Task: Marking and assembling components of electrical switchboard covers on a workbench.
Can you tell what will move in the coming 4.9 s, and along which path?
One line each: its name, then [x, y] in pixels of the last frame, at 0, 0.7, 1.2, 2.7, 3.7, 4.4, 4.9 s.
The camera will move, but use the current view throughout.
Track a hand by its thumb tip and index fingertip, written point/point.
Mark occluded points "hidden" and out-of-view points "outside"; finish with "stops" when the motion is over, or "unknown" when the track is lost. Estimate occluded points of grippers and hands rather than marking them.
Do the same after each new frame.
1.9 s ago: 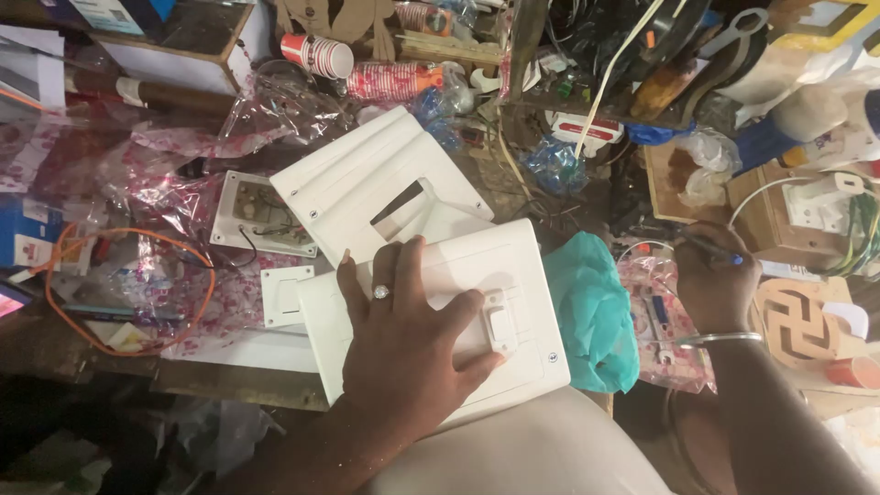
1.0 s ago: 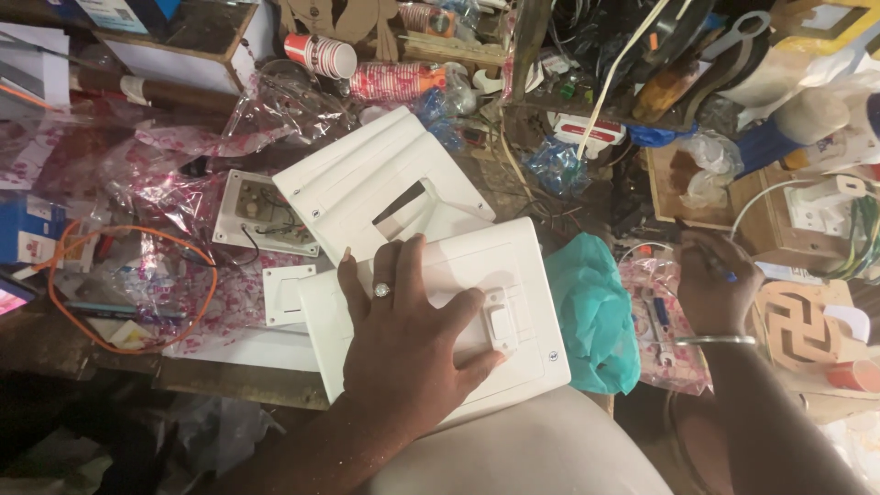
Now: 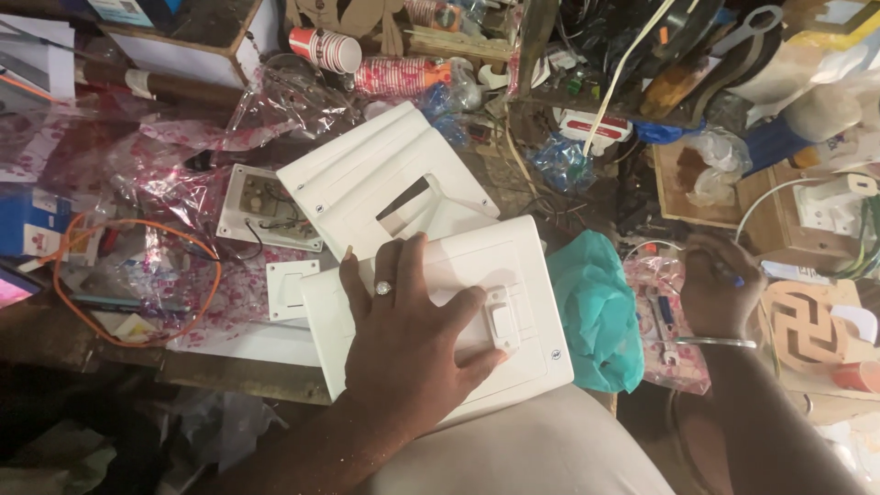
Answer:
pen with blue end: [723, 267] [597, 311] [553, 313] [566, 376] [578, 318] [536, 338] [624, 325]
right hand: [695, 251]/[688, 241] [561, 315]/[566, 296] [523, 321]/[531, 298] [535, 374]/[548, 356] [542, 320]/[557, 301] [508, 331]/[520, 315] [558, 323]/[577, 308]

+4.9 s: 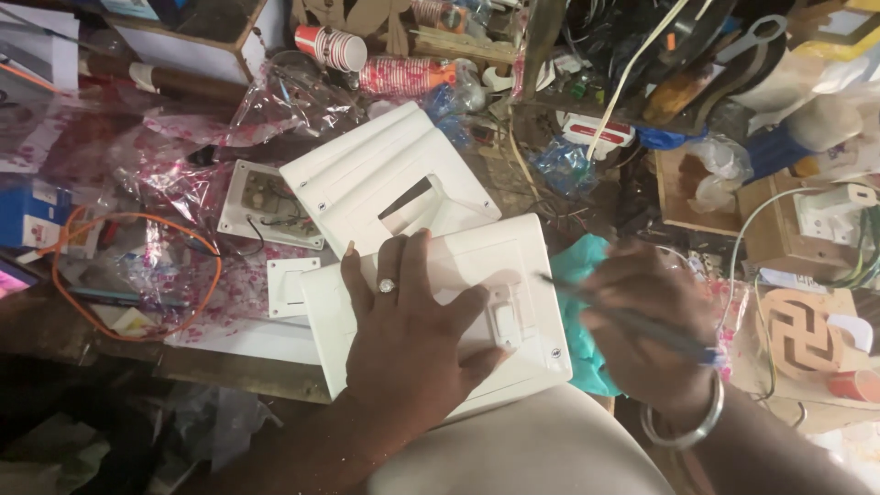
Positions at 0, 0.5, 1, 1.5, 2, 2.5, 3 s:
pen with blue end: [633, 320] [562, 321] [529, 301] [660, 350] [640, 334] [620, 344] [599, 356]
white cover with two small cutouts: [437, 322] [441, 318] [442, 322] [445, 332] [416, 368] [334, 410] [418, 356]
small white rectangular switch: [505, 318] [509, 315] [551, 311] [595, 307] [604, 326] [527, 304] hidden
left hand: [501, 354]/[493, 283] [506, 349]/[486, 281] [499, 352]/[482, 262] [508, 374]/[481, 264] [394, 364]/[380, 278] [279, 415]/[247, 340] [378, 363]/[388, 287]
right hand: [566, 317]/[585, 302] [524, 331]/[543, 300] [499, 317]/[520, 288] [588, 317]/[640, 293] [596, 336]/[629, 315] [536, 308]/[524, 296] [553, 352]/[559, 332]

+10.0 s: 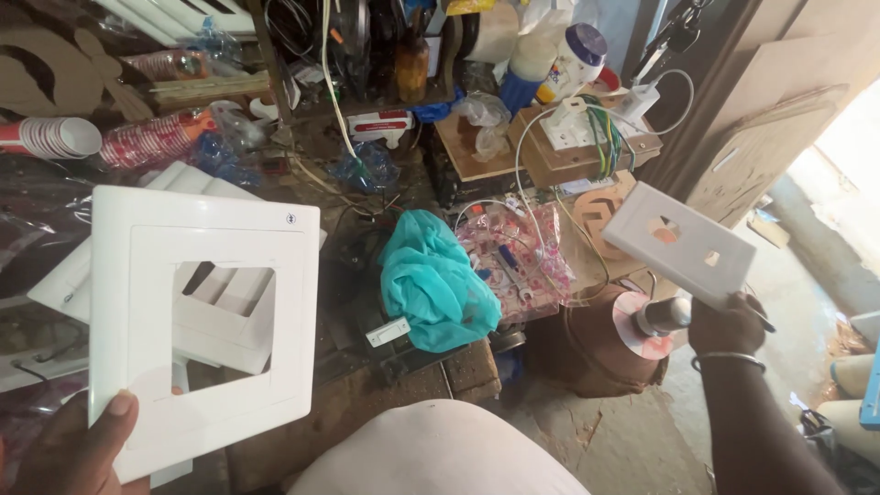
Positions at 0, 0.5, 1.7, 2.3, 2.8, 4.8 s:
pen with blue end: [755, 313] [705, 304] hidden [467, 329] [429, 359] hidden
white cover with two small cutouts: [681, 242] [657, 227] [616, 233] stops
white cover with one large cutout: [209, 327] [200, 345] [232, 329] [331, 374] [273, 404] hidden
left hand: [130, 396]/[152, 386] [115, 424]/[112, 404] [127, 443]/[130, 398] [235, 365]/[227, 356] [385, 447]/[344, 328] outside
right hand: [709, 282]/[728, 292] [652, 274]/[672, 286] [708, 282]/[711, 280] [429, 326]/[422, 331] [397, 348]/[373, 351] unknown

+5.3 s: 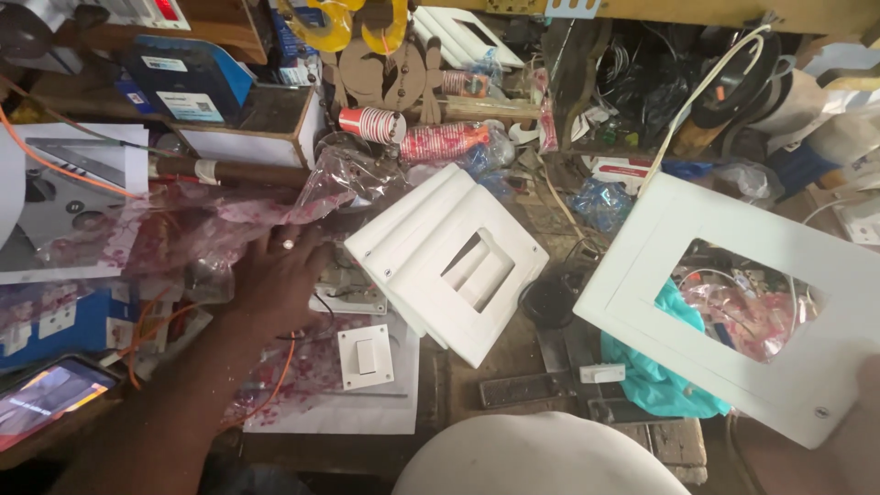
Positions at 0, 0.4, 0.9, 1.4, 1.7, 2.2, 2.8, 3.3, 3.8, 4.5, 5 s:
pen with blue end: hidden hidden [723, 379] [720, 403] [665, 379] [610, 392] [613, 401] [605, 392] [610, 380] stops
white cover with one large cutout: hidden hidden [617, 344] [604, 339] [595, 329] stops
white socket module with red and black wires: [337, 279] [324, 278] [231, 244] [492, 376] [566, 437] [578, 472] [572, 471] [553, 456] [551, 458] [557, 460] [558, 466]
left hand: [318, 322]/[330, 248] [313, 317]/[330, 238] [230, 315]/[220, 211] [482, 423]/[488, 319] [546, 456]/[580, 394] [562, 471]/[586, 411] [551, 486]/[578, 385] [579, 445]/[577, 374] [610, 454]/[599, 387] [583, 422]/[568, 412] [568, 411]/[580, 404]

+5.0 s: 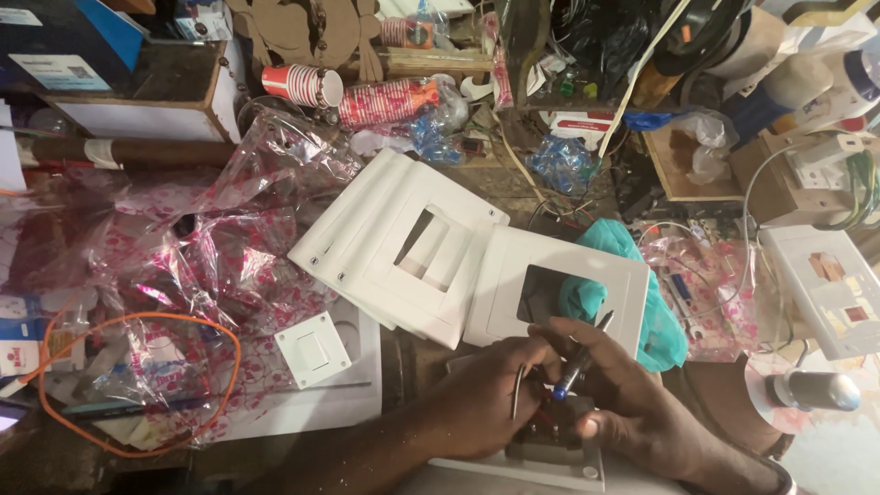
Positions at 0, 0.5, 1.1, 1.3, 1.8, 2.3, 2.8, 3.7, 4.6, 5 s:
pen with blue end: [582, 357] [608, 344] [622, 340] [612, 356] [654, 340] [603, 333] [607, 299] hidden [668, 314] [637, 319]
white cover with one large cutout: [557, 297] [557, 297] [557, 297] [557, 297] [557, 297] [557, 297] [557, 297] [568, 301] [584, 339] [569, 345]
white socket module with red and black wires: [529, 435] [533, 439] [533, 436] [540, 433] [534, 395] [508, 336] [557, 326] [723, 340] [610, 332] [588, 338]
left hand: [539, 388]/[550, 379] [545, 393]/[550, 386] [558, 398]/[568, 384] [557, 420]/[570, 391] [542, 439]/[538, 364] [532, 302]/[534, 308] [541, 250]/[577, 283] [539, 287]/[503, 262] [523, 284]/[522, 291] [510, 302]/[515, 298]
right hand: [593, 424]/[552, 324] [554, 378]/[560, 328] [585, 369]/[588, 357] [581, 391]/[584, 372] [598, 375]/[605, 329] [553, 386]/[557, 321] [570, 362]/[571, 286] [723, 427]/[736, 304] [617, 412]/[638, 280] [591, 412]/[606, 289]

